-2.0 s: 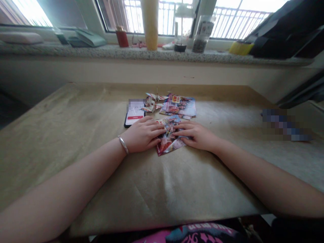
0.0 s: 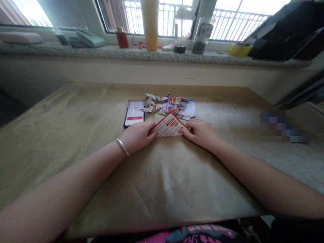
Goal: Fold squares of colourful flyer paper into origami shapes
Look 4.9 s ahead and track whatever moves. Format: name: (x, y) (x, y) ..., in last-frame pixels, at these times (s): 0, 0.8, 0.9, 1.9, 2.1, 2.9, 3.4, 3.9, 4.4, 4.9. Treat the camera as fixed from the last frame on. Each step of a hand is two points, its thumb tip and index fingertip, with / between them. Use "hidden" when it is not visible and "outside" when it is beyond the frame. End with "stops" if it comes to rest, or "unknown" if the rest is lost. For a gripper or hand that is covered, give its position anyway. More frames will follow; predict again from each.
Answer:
colourful flyer paper square: (170, 126) (168, 128) (168, 128) (168, 134) (168, 136) (169, 137) (168, 135) (166, 132) (165, 129) (165, 128)
left hand: (158, 132)/(153, 133) (151, 134)/(152, 131) (151, 134)/(151, 132) (154, 142)/(165, 136) (155, 144)/(164, 137) (159, 147)/(165, 141) (161, 144)/(167, 134) (160, 142)/(168, 136) (164, 148)/(165, 143) (161, 152)/(160, 148)
right hand: (181, 131)/(190, 135) (182, 133)/(188, 133) (183, 133)/(188, 133) (187, 136)/(184, 139) (185, 138)/(183, 138) (183, 133)/(182, 132) (182, 131)/(180, 133) (177, 142)/(172, 141) (177, 139)/(174, 141) (178, 141)/(177, 144)

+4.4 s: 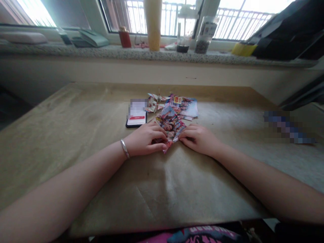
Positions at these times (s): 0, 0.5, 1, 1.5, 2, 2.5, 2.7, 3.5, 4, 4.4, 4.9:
left hand: (169, 147)/(170, 143) (165, 152)/(164, 148) (166, 138)/(162, 141) (161, 133)/(158, 135) (161, 130)/(158, 133) (161, 132)/(160, 135) (163, 133)/(160, 135) (163, 135)/(158, 137) (164, 135)/(159, 136) (165, 135)/(160, 136) (169, 141)/(169, 137)
right hand: (181, 139)/(179, 141) (183, 141)/(181, 144) (182, 141)/(181, 143) (182, 137)/(178, 137) stops

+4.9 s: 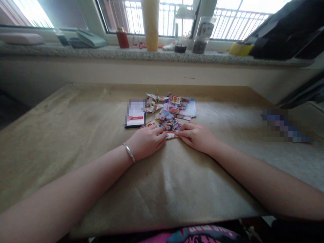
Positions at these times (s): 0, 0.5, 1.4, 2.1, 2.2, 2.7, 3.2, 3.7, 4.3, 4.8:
left hand: (166, 141)/(166, 138) (166, 140)/(167, 136) (166, 141)/(169, 135) (167, 145)/(172, 137) (167, 145)/(171, 136) (164, 148)/(171, 139) stops
right hand: (179, 136)/(175, 136) (180, 136)/(175, 135) (181, 136)/(179, 137) (182, 136)/(179, 138) (181, 137)/(175, 138) (180, 139)/(172, 138) (182, 139)/(175, 139) (185, 137)/(179, 139) (192, 135)/(184, 138) (196, 133)/(187, 138)

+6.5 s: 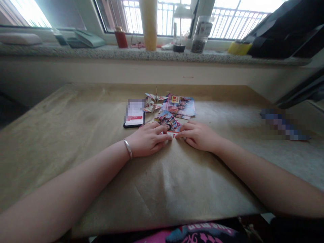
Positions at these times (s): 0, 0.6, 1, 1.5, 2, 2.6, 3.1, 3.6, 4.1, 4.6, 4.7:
colourful flyer paper square: (169, 125) (168, 125) (168, 125) (166, 126) (166, 126) (167, 126) (167, 126) (167, 127) (173, 128) (178, 131) (178, 132)
left hand: (166, 144)/(173, 139) (161, 141)/(168, 142) (156, 141)/(164, 144) (152, 140)/(159, 147) (147, 141)/(155, 147) (146, 140)/(153, 148) (143, 140)/(151, 148) (145, 140)/(150, 148) (160, 146)/(169, 140) (161, 145)/(167, 139) (161, 144)/(165, 138)
right hand: (185, 137)/(176, 138) (185, 136)/(176, 138) (185, 136)/(176, 138) (186, 137)/(176, 139) (186, 137)/(176, 139) (186, 137)/(176, 139) (190, 134)/(183, 139) (196, 132)/(190, 138) (193, 125)/(190, 124) (190, 123)/(188, 119) (191, 122)/(189, 121)

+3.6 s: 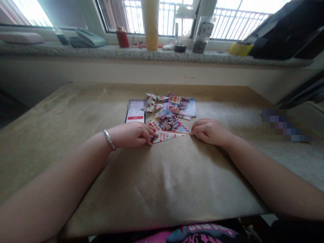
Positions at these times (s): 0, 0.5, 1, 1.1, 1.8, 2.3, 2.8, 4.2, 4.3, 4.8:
colourful flyer paper square: (168, 126) (174, 127) (179, 131) (179, 131) (177, 132) (178, 120) (176, 121) (182, 128) stops
left hand: (146, 139)/(151, 148) (161, 145)/(170, 140) (162, 144)/(168, 138) (162, 143)/(166, 137) (161, 139)/(165, 131) (163, 139)/(168, 129) (162, 141)/(166, 130) (163, 147)/(173, 136) stops
right hand: (198, 132)/(191, 137) (195, 125)/(191, 124) (191, 123)/(189, 119) (192, 122)/(190, 121) (190, 129)/(189, 129) (192, 123)/(188, 120) (187, 131)/(184, 131) (190, 127)/(190, 130) (189, 127)/(189, 130) (188, 129)/(189, 131)

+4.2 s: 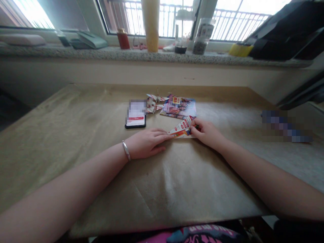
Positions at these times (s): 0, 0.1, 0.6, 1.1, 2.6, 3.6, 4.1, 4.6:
left hand: (165, 148)/(175, 138) (165, 147)/(175, 138) (165, 147)/(173, 138) (165, 147)/(174, 138) (168, 145)/(174, 139) (168, 146)/(174, 140) (165, 143)/(172, 140) (163, 142)/(170, 141)
right hand: (191, 129)/(191, 131) (190, 129)/(190, 131) (189, 131)/(190, 132) (189, 127)/(187, 126) (177, 134)/(180, 133) stops

